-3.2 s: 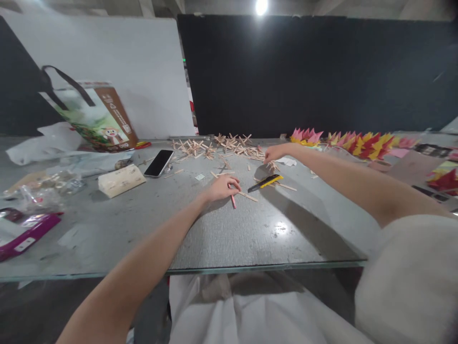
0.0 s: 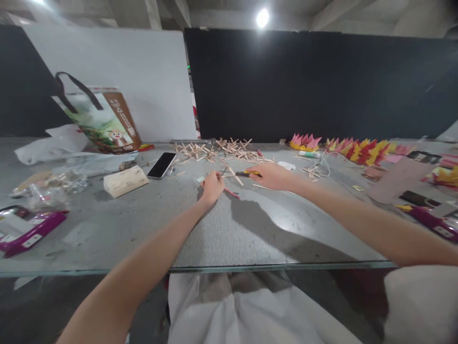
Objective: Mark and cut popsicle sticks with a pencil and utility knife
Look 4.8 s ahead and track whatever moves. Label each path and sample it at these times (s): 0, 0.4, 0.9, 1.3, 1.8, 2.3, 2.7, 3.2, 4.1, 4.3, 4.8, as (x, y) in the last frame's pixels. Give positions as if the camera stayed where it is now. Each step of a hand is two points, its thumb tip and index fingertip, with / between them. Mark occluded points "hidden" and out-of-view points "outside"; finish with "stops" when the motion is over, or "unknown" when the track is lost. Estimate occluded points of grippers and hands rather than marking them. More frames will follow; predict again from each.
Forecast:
yellow and black utility knife: (248, 174) (259, 179) (251, 186) (250, 189) (251, 191) (251, 192) (251, 191) (251, 184) (251, 187) (251, 186) (255, 188)
wooden popsicle stick: (235, 177) (244, 172) (235, 178) (236, 180) (236, 181) (236, 181) (237, 181) (234, 171) (235, 177) (235, 176) (246, 187)
left hand: (220, 178)/(222, 176) (232, 185)/(233, 165) (238, 185)/(237, 171) (236, 186)/(239, 174) (236, 187)/(240, 174) (236, 187)/(239, 175) (236, 185)/(238, 173) (236, 177)/(233, 160) (236, 182)/(242, 168) (236, 183)/(241, 168) (226, 178)/(228, 167)
right hand: (253, 176)/(247, 178) (262, 183)/(257, 175) (257, 191)/(247, 182) (255, 194)/(247, 185) (256, 197)/(247, 187) (256, 197)/(246, 188) (256, 196)/(247, 187) (253, 190)/(244, 176) (253, 194)/(246, 183) (254, 191)/(245, 181) unknown

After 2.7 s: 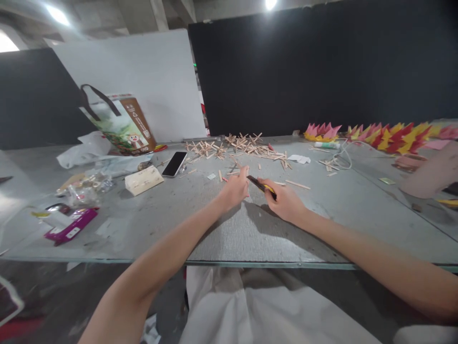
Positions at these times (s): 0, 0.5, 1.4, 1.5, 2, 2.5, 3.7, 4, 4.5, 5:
yellow and black utility knife: (262, 186) (262, 179) (262, 183) (261, 181) (266, 183) (271, 185) (284, 185) (278, 178) (274, 183) (276, 187)
wooden popsicle stick: (247, 177) (243, 166) (245, 173) (245, 172) (257, 183) (271, 196) (271, 196) (267, 193) stops
left hand: (246, 181)/(248, 169) (246, 173)/(242, 156) (246, 178)/(251, 163) (246, 179)/(250, 164) (236, 174)/(237, 163) (236, 174)/(238, 166) (238, 176)/(241, 170) (237, 176)/(242, 171) (238, 177)/(243, 173) (238, 178)/(243, 175)
right hand: (267, 191)/(257, 182) (263, 186)/(254, 172) (264, 190)/(256, 178) (264, 187)/(255, 177) unknown

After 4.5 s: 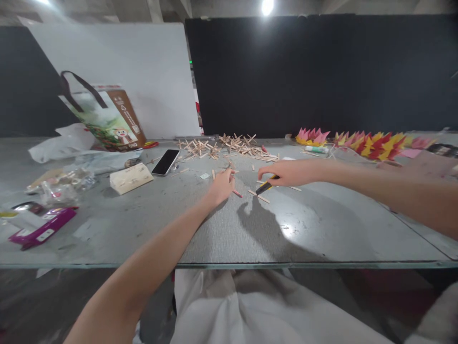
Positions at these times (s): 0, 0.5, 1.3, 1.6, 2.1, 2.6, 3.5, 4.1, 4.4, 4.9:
yellow and black utility knife: (268, 184) (269, 189) (262, 177) (260, 175) (262, 175) (262, 177) (261, 181) (263, 181) (264, 169) (256, 178)
wooden popsicle stick: (259, 196) (259, 196) (255, 193) (257, 194) (257, 194) (257, 194) (257, 194) (257, 194) (243, 162) (235, 172)
left hand: (231, 177)/(236, 174) (231, 178)/(237, 176) (232, 179)/(237, 178) (231, 179)/(237, 178) (231, 180)/(237, 179) (232, 180)/(238, 179) (233, 180)/(239, 180) (229, 176)/(233, 169) (228, 173)/(229, 157) (237, 179)/(239, 164)
right hand: (270, 182)/(261, 182) (272, 189)/(262, 193) (264, 177)/(263, 177) (258, 173)/(259, 173) (262, 172)/(262, 174) (262, 174)/(262, 176) (260, 178)/(264, 179) (263, 177)/(263, 179) (266, 169)/(260, 163) (259, 183)/(251, 175)

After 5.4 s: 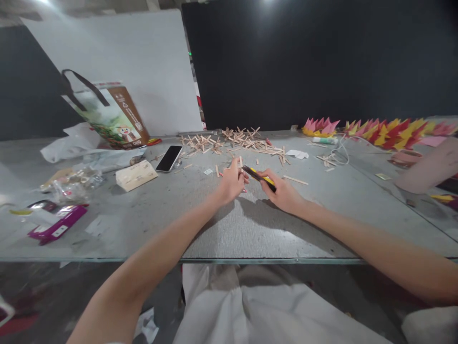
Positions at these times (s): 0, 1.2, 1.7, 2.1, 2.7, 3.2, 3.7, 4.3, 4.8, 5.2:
right hand: (261, 183)/(256, 178) (263, 182)/(258, 178) (263, 183)/(258, 179) (261, 184)/(257, 180) (261, 185)/(256, 180) (260, 183)/(255, 178) (258, 185)/(253, 173) (259, 183)/(257, 183) (257, 187)/(259, 188) (256, 183)/(255, 189)

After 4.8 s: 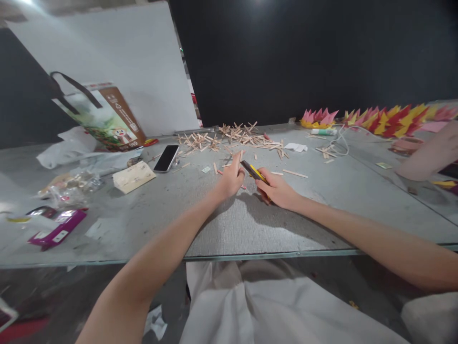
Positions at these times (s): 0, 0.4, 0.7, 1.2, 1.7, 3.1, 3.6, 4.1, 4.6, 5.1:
yellow and black utility knife: (256, 175) (258, 180) (260, 181) (263, 179) (261, 177) (254, 184) (258, 181) (260, 176) (258, 178) (251, 179)
left hand: (241, 171)/(245, 152) (243, 177)/(249, 160) (242, 180)/(248, 164) (242, 181)/(246, 167) (240, 181)/(244, 167) (242, 184)/(243, 168) (241, 183)/(244, 168) (242, 182)/(244, 168) (243, 181)/(243, 167) (238, 178)/(240, 163)
right hand: (255, 182)/(257, 183) (254, 179)/(254, 185) (254, 178)/(255, 184) (250, 175)/(259, 181) (246, 172)/(254, 179) (248, 176)/(250, 183) (248, 173)/(252, 179) (249, 173)/(253, 177) (246, 172)/(251, 177) (244, 172)/(247, 178)

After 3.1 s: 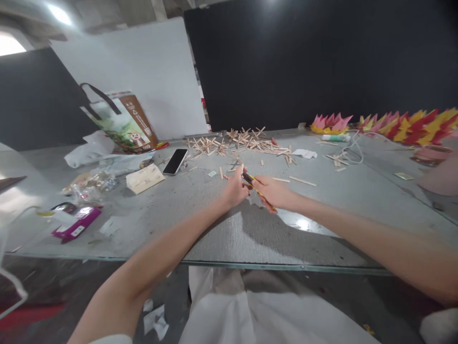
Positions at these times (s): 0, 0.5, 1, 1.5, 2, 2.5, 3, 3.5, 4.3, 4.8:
yellow and black utility knife: (258, 191) (263, 188) (265, 183) (263, 185) (256, 186) (257, 185) (247, 177) (245, 176) (247, 179) (250, 175)
wooden popsicle stick: (242, 173) (243, 173) (244, 173) (242, 171) (239, 167) (240, 167) (231, 161) (231, 162) (232, 162) (235, 162)
left hand: (247, 190)/(249, 174) (246, 189)/(249, 174) (247, 188)/(249, 174) (248, 187)/(248, 172) (243, 183)/(246, 169) (242, 182)/(247, 167) (231, 170)/(238, 161) (230, 170)/(238, 162) (233, 169)/(237, 158) (235, 170)/(242, 159)
right hand: (253, 183)/(255, 190) (253, 180)/(257, 186) (254, 179)/(258, 184) (251, 179)/(256, 184) (249, 178)/(252, 185) (249, 178)/(253, 185) (246, 186)/(244, 178) (245, 185)/(248, 184) (246, 184)/(242, 171) (251, 178)/(245, 170)

